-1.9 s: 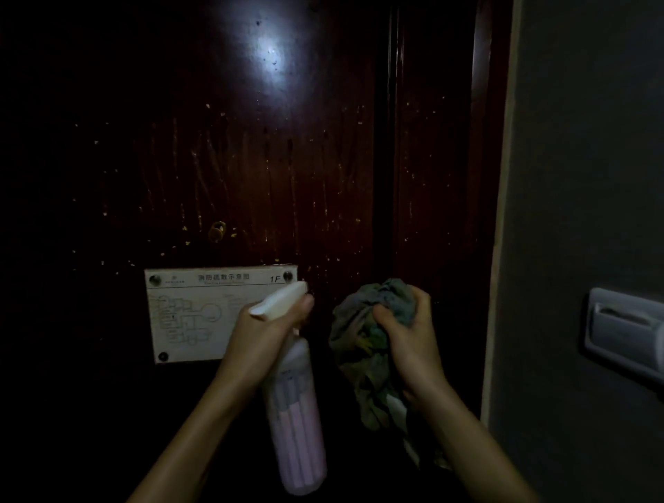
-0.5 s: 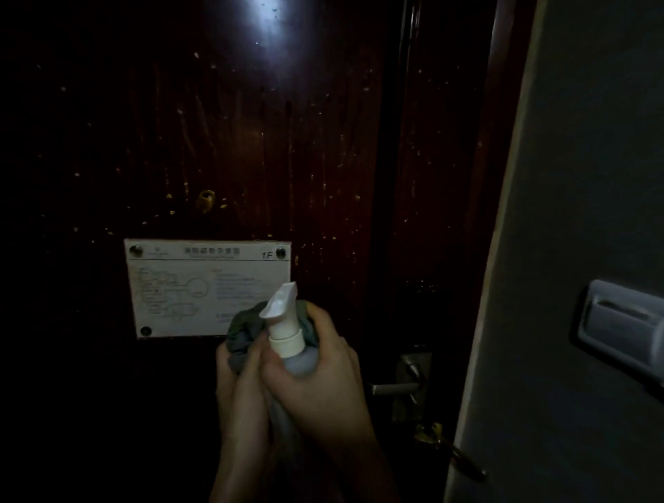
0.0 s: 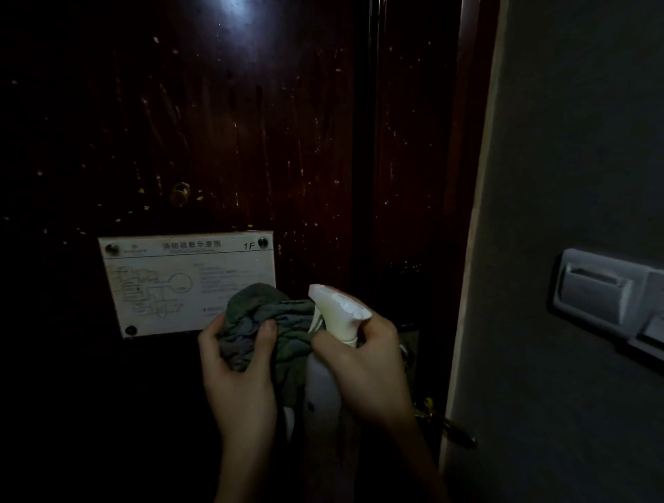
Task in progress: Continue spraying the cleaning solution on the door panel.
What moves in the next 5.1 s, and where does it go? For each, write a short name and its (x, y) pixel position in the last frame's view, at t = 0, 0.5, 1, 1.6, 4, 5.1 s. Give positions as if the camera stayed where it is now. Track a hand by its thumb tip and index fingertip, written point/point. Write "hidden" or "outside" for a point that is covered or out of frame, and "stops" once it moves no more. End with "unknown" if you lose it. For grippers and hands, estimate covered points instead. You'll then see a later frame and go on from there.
spray bottle with pink liquid: (330, 399) (366, 404) (348, 410) (348, 394) hidden (163, 343)
green-grey cleaning cloth: (272, 342) (202, 353) (183, 365) (185, 371) hidden (11, 312)
left hand: (266, 323)/(237, 308) (173, 335)/(145, 327) (151, 347)/(132, 334) (155, 354)/(134, 340) unknown
right hand: (319, 340)/(312, 290) (348, 338)/(347, 324) (338, 328)/(334, 349) (344, 322)/(339, 341) unknown

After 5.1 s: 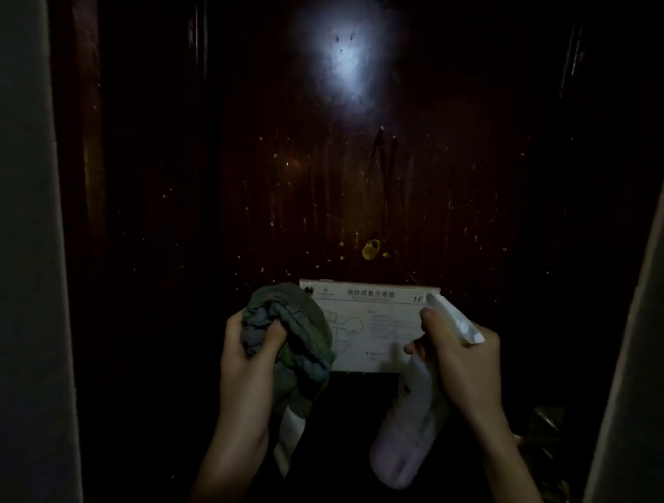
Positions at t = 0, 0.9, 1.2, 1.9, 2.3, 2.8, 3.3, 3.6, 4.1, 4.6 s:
spray bottle with pink liquid: (420, 394) (389, 401) (391, 397) (383, 397) (366, 397) (349, 392) (329, 407) (316, 406) (328, 393) (372, 365)
green-grey cleaning cloth: (296, 347) (231, 339) (216, 346) (212, 338) (206, 337) (192, 333) (169, 335) (160, 336) (163, 332) (210, 296)
left hand: (276, 319)/(268, 299) (214, 309)/(212, 289) (198, 311)/(196, 289) (193, 305)/(190, 281) (188, 307)/(186, 285) (176, 302)/(172, 280) (151, 304)/(146, 281) (141, 306)/(137, 285) (147, 301)/(144, 282) (185, 259)/(185, 237)
right hand: (425, 313)/(416, 322) (389, 307)/(383, 316) (386, 304)/(383, 301) (373, 306)/(370, 324) (359, 307)/(353, 327) (344, 311)/(341, 339) (319, 315)/(324, 341) (308, 319)/(306, 347) (331, 303)/(335, 328) (376, 275)/(375, 292)

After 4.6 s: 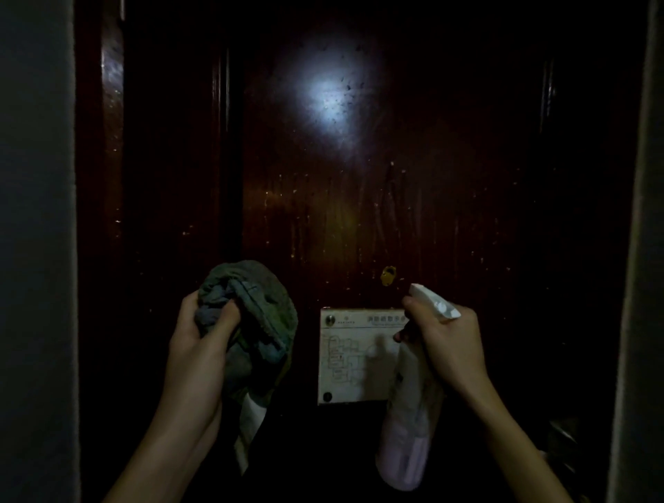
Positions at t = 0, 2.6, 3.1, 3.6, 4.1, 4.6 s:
spray bottle with pink liquid: (415, 389) (294, 313) (321, 349) (321, 316) (330, 333) (379, 350)
green-grey cleaning cloth: (254, 330) (286, 413) (253, 366) (318, 424) (340, 463) (398, 431)
left hand: (230, 294)/(226, 273) (281, 384)/(279, 307) (238, 332)/(250, 303) (318, 389)/(316, 303) (353, 421)/(360, 346) (405, 389)/(410, 367)
right hand: (409, 299)/(409, 315) (259, 310)/(263, 290) (315, 253)/(326, 290) (294, 284)/(298, 287) (308, 321)/(312, 303) outside/(403, 345)

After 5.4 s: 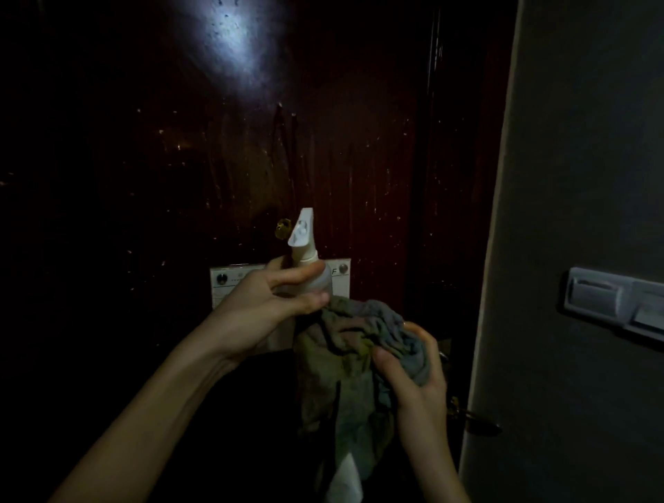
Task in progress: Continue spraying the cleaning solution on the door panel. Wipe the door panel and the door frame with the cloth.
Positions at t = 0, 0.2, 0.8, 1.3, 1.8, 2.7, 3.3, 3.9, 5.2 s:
spray bottle with pink liquid: (311, 290) (317, 298) (311, 285) (312, 291) (336, 314) (383, 323) (387, 359) (380, 369) outside
green-grey cleaning cloth: (355, 373) (358, 378) (363, 407) (338, 407) (366, 423) (491, 359) (485, 355) (466, 361) (97, 384)
left hand: (328, 298)/(329, 263) (333, 309)/(333, 273) (308, 253)/(309, 226) (306, 236)/(305, 228) (343, 236)/(338, 234) (384, 242)/(373, 261) (386, 275)/(387, 297) (369, 286)/(377, 303) outside
right hand: (375, 349)/(394, 324) (384, 349)/(397, 329) (381, 366)/(386, 356) (360, 350)/(340, 350) (385, 371)/(362, 376) (495, 320)/(497, 314) (487, 315)/(487, 309) (472, 318)/(468, 313) (80, 416)/(119, 355)

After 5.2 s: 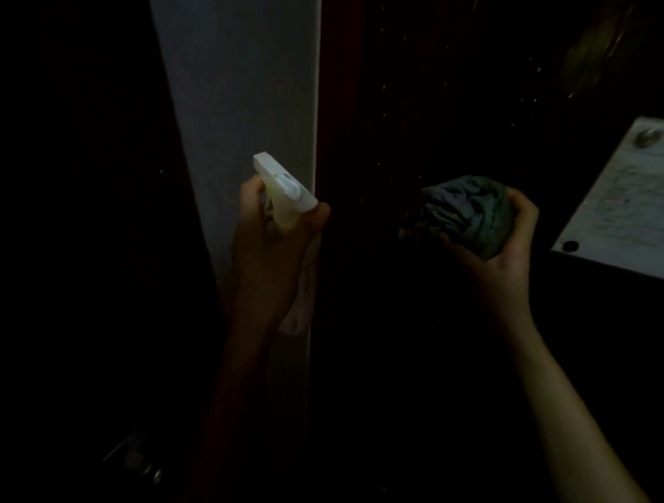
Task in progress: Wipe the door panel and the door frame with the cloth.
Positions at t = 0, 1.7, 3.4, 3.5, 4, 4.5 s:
spray bottle with pink liquid: (292, 249) (344, 141) (329, 297) (329, 280) (344, 155) (348, 78)
green-grey cleaning cloth: (467, 216) outside (384, 279) (389, 258) outside outside
left hand: (320, 203)/(287, 176) (366, 103)/(349, 63) (342, 247)/(319, 243) (344, 232)/(317, 219) (368, 94)/(346, 55) outside
right hand: (446, 238)/(495, 195) outside (390, 306)/(359, 287) (392, 287)/(360, 266) (414, 46)/outside outside

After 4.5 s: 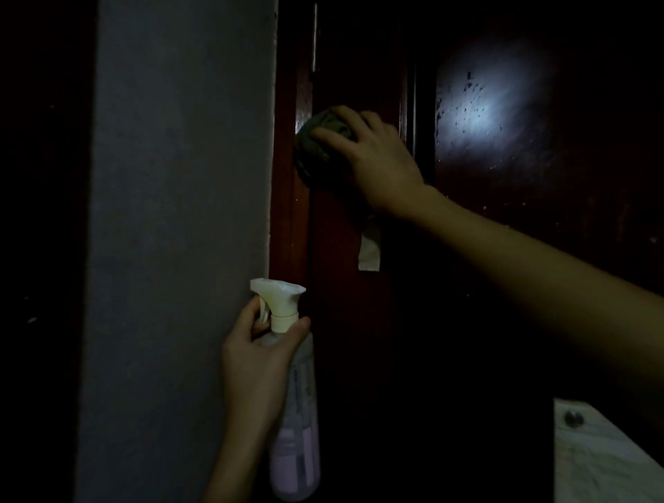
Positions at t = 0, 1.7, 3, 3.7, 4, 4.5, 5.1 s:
spray bottle with pink liquid: (293, 389) outside (398, 308) (404, 263) (438, 341) (514, 447) (536, 459)
green-grey cleaning cloth: (330, 150) outside (450, 172) (461, 139) (478, 207) (530, 362) (587, 402)
left hand: (305, 320)/(288, 295) outside (414, 223)/(405, 198) (414, 173)/(410, 163) (452, 261)/(432, 232) (517, 361)/(501, 324) (544, 372)/(493, 307)
right hand: (337, 172)/(319, 123) outside (468, 200)/(441, 151) (476, 160)/(458, 120) (504, 228)/(477, 198) (562, 399)/(521, 360) (631, 409)/(581, 385)

